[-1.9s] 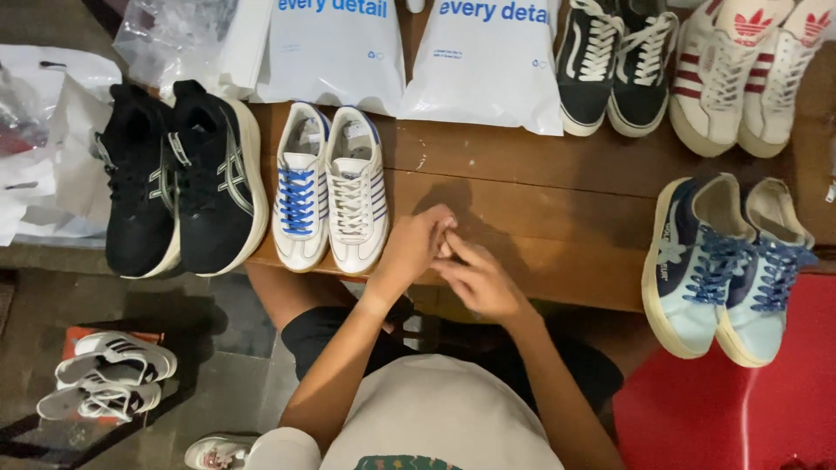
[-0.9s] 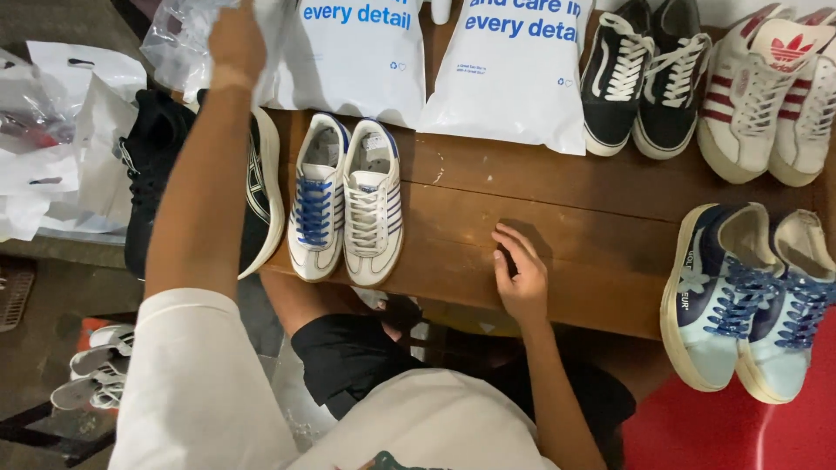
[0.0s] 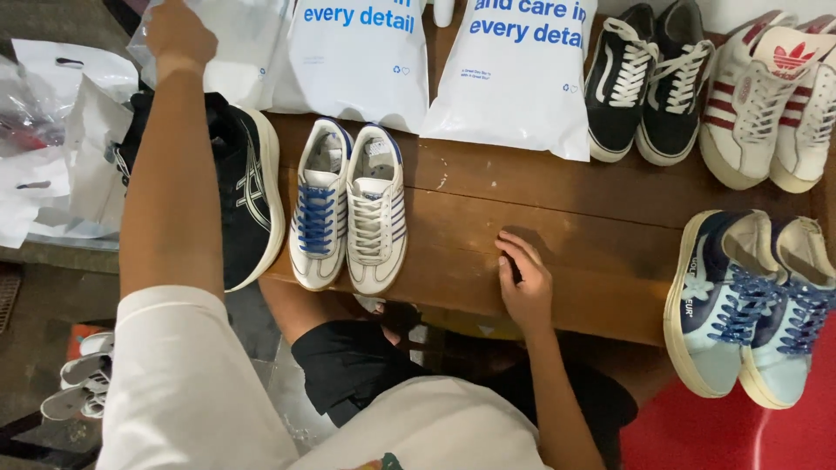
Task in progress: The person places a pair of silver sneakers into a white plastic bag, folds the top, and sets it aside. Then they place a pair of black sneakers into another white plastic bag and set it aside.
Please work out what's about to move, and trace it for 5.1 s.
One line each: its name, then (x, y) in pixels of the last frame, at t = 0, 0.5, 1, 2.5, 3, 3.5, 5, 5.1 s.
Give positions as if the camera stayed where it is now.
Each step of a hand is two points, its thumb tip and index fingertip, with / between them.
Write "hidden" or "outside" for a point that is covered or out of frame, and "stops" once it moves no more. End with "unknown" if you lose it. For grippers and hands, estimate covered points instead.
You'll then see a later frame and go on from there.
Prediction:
white plastic bag with blue lettering: (242, 52) (230, 56) (217, 61) hidden hidden (279, 49) (487, 197) (500, 204)
right hand: (504, 258)/(495, 244) (507, 254)/(495, 241) (503, 256)/(493, 243) (505, 253)/(495, 242) (503, 252)/(493, 242) (502, 257)/(497, 240) (604, 282)/(610, 268) (592, 268)/(576, 258)

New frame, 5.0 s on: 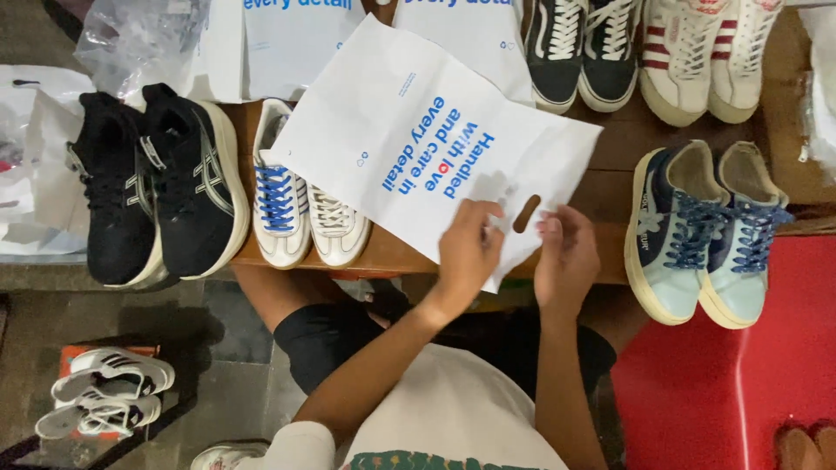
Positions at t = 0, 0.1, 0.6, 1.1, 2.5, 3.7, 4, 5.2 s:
white plastic bag with blue lettering: (431, 150) (445, 156) (494, 230) (509, 236) (567, 246) (223, 155) (215, 157) (215, 157)
pair of black Vans sneakers with white laces: (581, 46) (581, 46) (581, 46) (581, 46) (581, 46) (581, 46) (581, 50) (505, 191)
left hand: (493, 229)/(499, 213) (522, 250)/(529, 227) (461, 243)/(465, 196) (400, 254)/(386, 223) (413, 228)/(426, 202) (335, 240)/(323, 212) (472, 224)/(472, 200) (426, 211)/(427, 183)
right hand: (553, 220)/(561, 209) (540, 209)/(530, 206) (587, 247)/(577, 250) (594, 241)/(584, 238) (642, 258)/(628, 251) (566, 40)/(561, 4) (559, 15)/outside (483, 178)/(504, 160)

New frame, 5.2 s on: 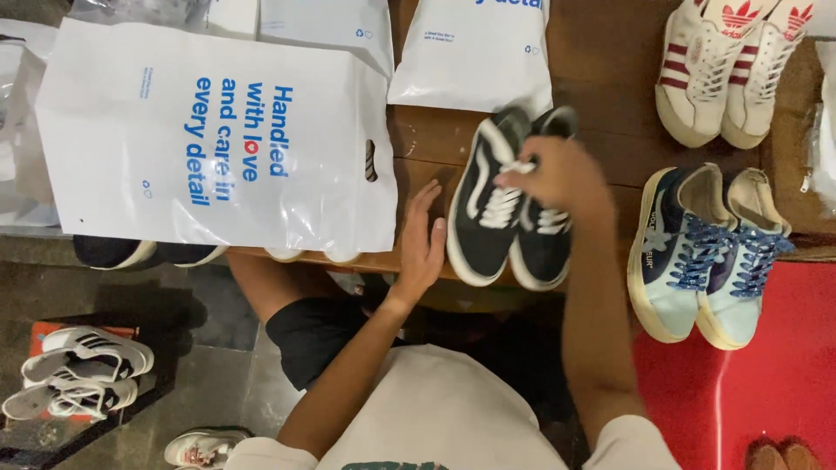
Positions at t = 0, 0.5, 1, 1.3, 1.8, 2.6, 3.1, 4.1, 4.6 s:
pair of black Vans sneakers with white laces: (515, 198) (496, 210) stops
small white spray bottle: hidden hidden outside outside outside (572, 215) (703, 213) (528, 206) (525, 168)
left hand: (438, 215)/(440, 186) (455, 212)/(450, 180) outside outside outside (459, 251)/(452, 204) (498, 301)/(517, 265) (461, 219)/(453, 193) (457, 216)/(454, 193)
right hand: (498, 185)/(519, 169) (548, 178)/(564, 154) (573, 207)/(572, 199) (573, 205)/(572, 200) (576, 205)/(577, 198) (546, 233)/(626, 186) (665, 229)/(810, 197) (520, 189)/(524, 134) (523, 187)/(527, 124)

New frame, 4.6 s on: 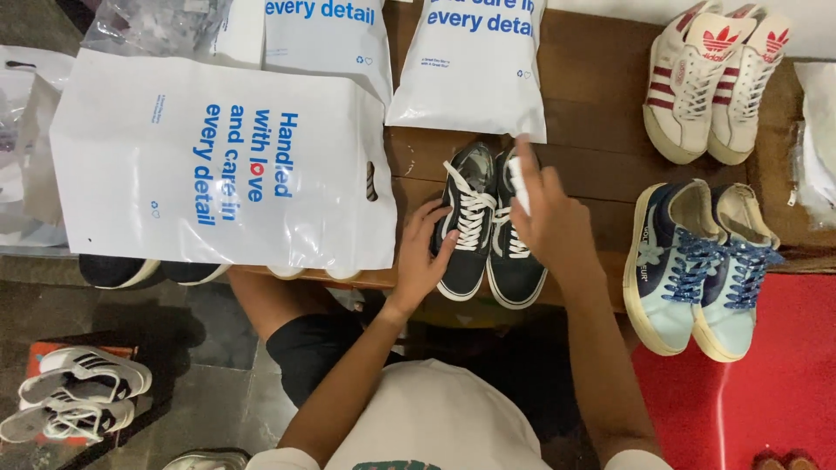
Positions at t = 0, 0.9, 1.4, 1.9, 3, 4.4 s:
white plastic bag with blue lettering: (225, 163) (225, 163) (225, 163) (225, 163) (226, 165) (259, 173)
small white spray bottle: (520, 183) (495, 197) outside outside (415, 12) (415, 12)
left hand: (455, 230)/(451, 208) (476, 218)/(472, 182) outside outside (385, 204)/(385, 199) (366, 207)/(379, 170)
right hand: (518, 200)/(520, 141) (488, 224)/(547, 161) (585, 203)/(617, 185) (580, 196)/(611, 181) (579, 202)/(611, 186) (505, 178)/(472, 169)

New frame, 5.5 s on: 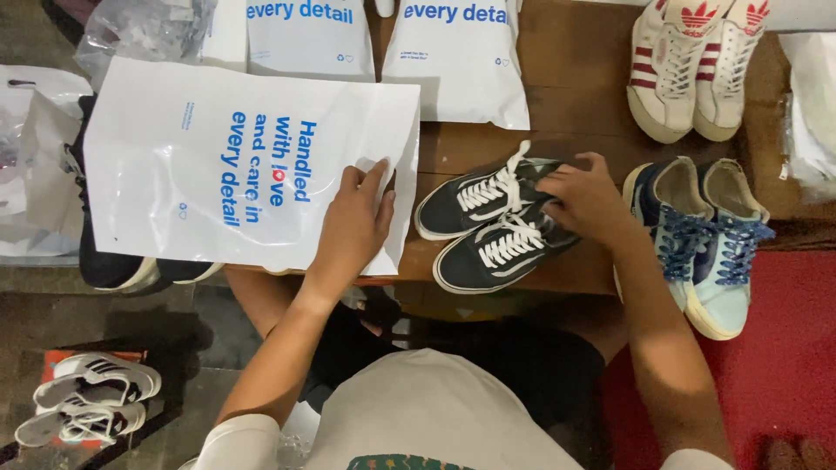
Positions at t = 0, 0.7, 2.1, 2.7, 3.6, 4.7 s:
white plastic bag with blue lettering: (255, 167) (295, 176) (354, 189) (358, 197) (369, 184) (448, 173)
pair of black Vans sneakers with white laces: (503, 219) (521, 200) (503, 234) (499, 241) (496, 253) (455, 280)
left hand: (389, 194)/(384, 163) (433, 210)/(426, 179) (524, 206)/(501, 176) (439, 311)/(449, 322) (434, 288)/(434, 273) (368, 257)/(390, 234)
right hand: (547, 208)/(548, 196) (576, 207)/(579, 185) (498, 235)/(501, 226) (536, 176)/(529, 164) (524, 178)/(511, 184) (571, 244)/(554, 233)

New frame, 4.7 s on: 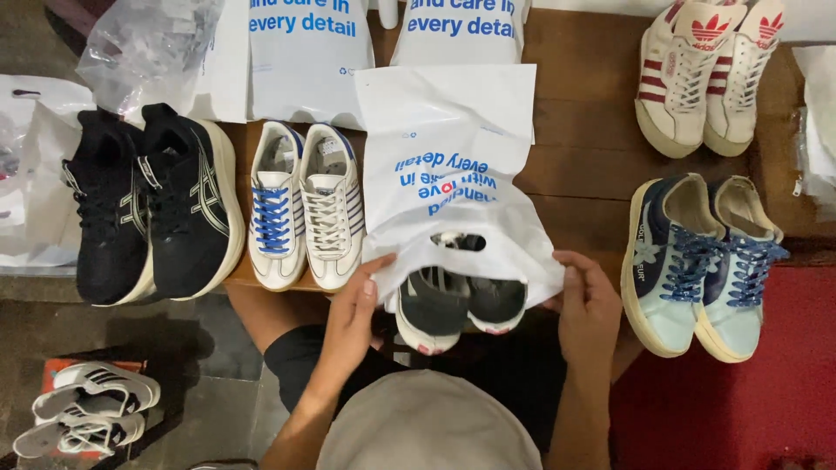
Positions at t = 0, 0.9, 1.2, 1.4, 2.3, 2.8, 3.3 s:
white plastic bag with blue lettering: (451, 189) (468, 186) (464, 237) (455, 243) (452, 246) (455, 254) (457, 244)
left hand: (367, 279)/(390, 254) (342, 230)/(367, 198) (370, 333)/(391, 303) (380, 376)/(401, 343) (408, 289)/(401, 295) (413, 273)/(403, 270) (419, 281)/(405, 264)
right hand: (577, 267)/(560, 254) (648, 208)/(624, 212) (616, 295)/(597, 299) (570, 332)/(557, 340) (483, 284)/(491, 274) (474, 283)/(487, 277) (498, 290)/(508, 253)

